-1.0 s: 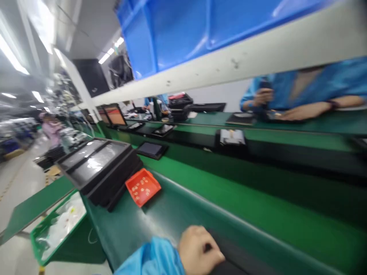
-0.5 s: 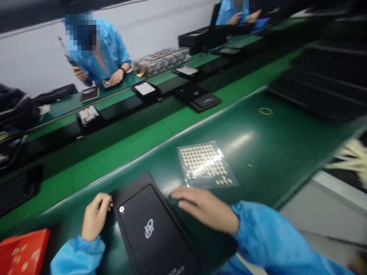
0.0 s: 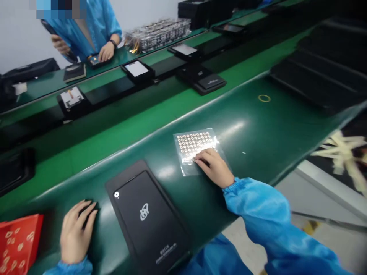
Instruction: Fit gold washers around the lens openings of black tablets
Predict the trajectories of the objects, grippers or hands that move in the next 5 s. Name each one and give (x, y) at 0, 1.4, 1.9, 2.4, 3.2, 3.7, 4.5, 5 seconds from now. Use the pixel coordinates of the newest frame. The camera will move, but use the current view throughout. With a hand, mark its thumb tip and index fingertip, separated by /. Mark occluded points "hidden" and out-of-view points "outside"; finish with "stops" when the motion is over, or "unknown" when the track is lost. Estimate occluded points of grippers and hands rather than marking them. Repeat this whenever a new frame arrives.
black tablet with logo: (147, 217) (147, 217) (147, 217) (147, 217) (147, 217) (147, 217) (147, 217) (167, 206)
black foam tray: (148, 217) (148, 217) (148, 217) (148, 217) (148, 217) (148, 217) (148, 217) (155, 210)
left hand: (94, 213)/(94, 205) (119, 236)/(127, 228) unknown

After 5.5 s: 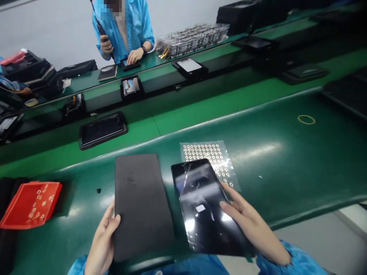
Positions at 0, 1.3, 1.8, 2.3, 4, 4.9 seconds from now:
black tablet with logo: (103, 129) (103, 129) (103, 129) (134, 123) hidden (175, 190)
black foam tray: (103, 131) (103, 131) (103, 131) (135, 126) (164, 206) (143, 200)

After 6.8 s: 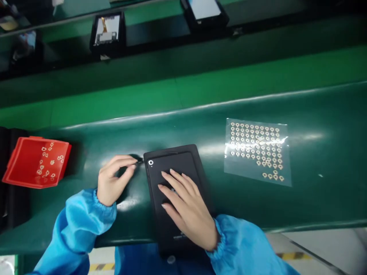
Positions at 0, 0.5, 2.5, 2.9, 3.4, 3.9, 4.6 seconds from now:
small black pry tool: (139, 162) hidden hidden hidden (124, 163) stops
gold washer: hidden hidden hidden (248, 159) (208, 184) (147, 220) (150, 163)
washer backing paper: hidden hidden hidden hidden hidden (145, 220) (125, 198)
left hand: (133, 166)/(135, 162) (150, 162)/(151, 162) (122, 163)/(122, 157) (121, 170)/(124, 158) (149, 215)/(151, 212) (144, 216)/(147, 222) (122, 194)/(124, 202)
right hand: (167, 199)/(158, 188) (164, 200)/(157, 189) (257, 156)/(252, 156) (244, 159)/(253, 160) (182, 202)/(177, 205) (149, 215)/(146, 223) (154, 158)/(152, 164)

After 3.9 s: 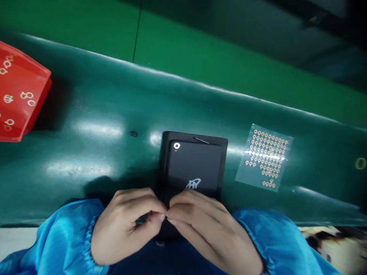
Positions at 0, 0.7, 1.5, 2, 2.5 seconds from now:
black tablet with logo: (193, 186) (193, 186) (193, 186) (193, 186) (199, 124)
black foam tray: (193, 183) (193, 183) (193, 183) (193, 183) (198, 121)
gold washer: (166, 216) (177, 144) (176, 143) (176, 143) (185, 77)
washer backing paper: (166, 216) (135, 181) (134, 185) hidden hidden
left hand: (161, 209)/(166, 218) (132, 175)/(133, 187) (129, 178)/(132, 188) unknown
right hand: (176, 214)/(167, 221) (186, 138)/(182, 146) (187, 154)/(175, 146) (201, 188)/(197, 172) (195, 167)/(185, 156)

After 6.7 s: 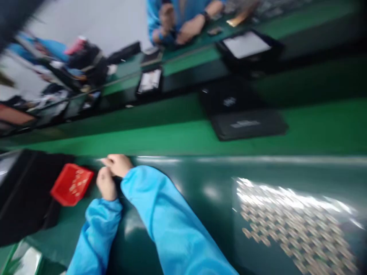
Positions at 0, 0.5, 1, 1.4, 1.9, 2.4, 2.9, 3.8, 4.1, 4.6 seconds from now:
left hand: (113, 160)/(113, 163) (87, 182)/(112, 184) (87, 184)/(113, 184) (91, 181)/(115, 185) (96, 176)/(117, 183) stops
right hand: (101, 156)/(109, 168) (94, 185)/(111, 185) unknown

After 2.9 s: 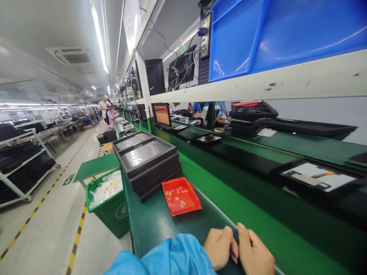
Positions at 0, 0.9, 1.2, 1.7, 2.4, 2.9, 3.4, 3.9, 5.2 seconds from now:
left hand: (225, 221)/(235, 254) (226, 222)/(236, 255) (226, 222)/(236, 255) (227, 222)/(236, 256) (228, 221)/(237, 256) (229, 222)/(236, 256) (235, 227)/(238, 257) (238, 230)/(239, 258) (239, 232)/(240, 259)
right hand: (238, 226)/(242, 247) (236, 222)/(242, 242) (237, 224)/(243, 248) (236, 223)/(242, 235) (238, 224)/(240, 232) (237, 227)/(241, 229) (237, 226)/(237, 223) (234, 222)/(238, 233) (235, 222)/(241, 239)

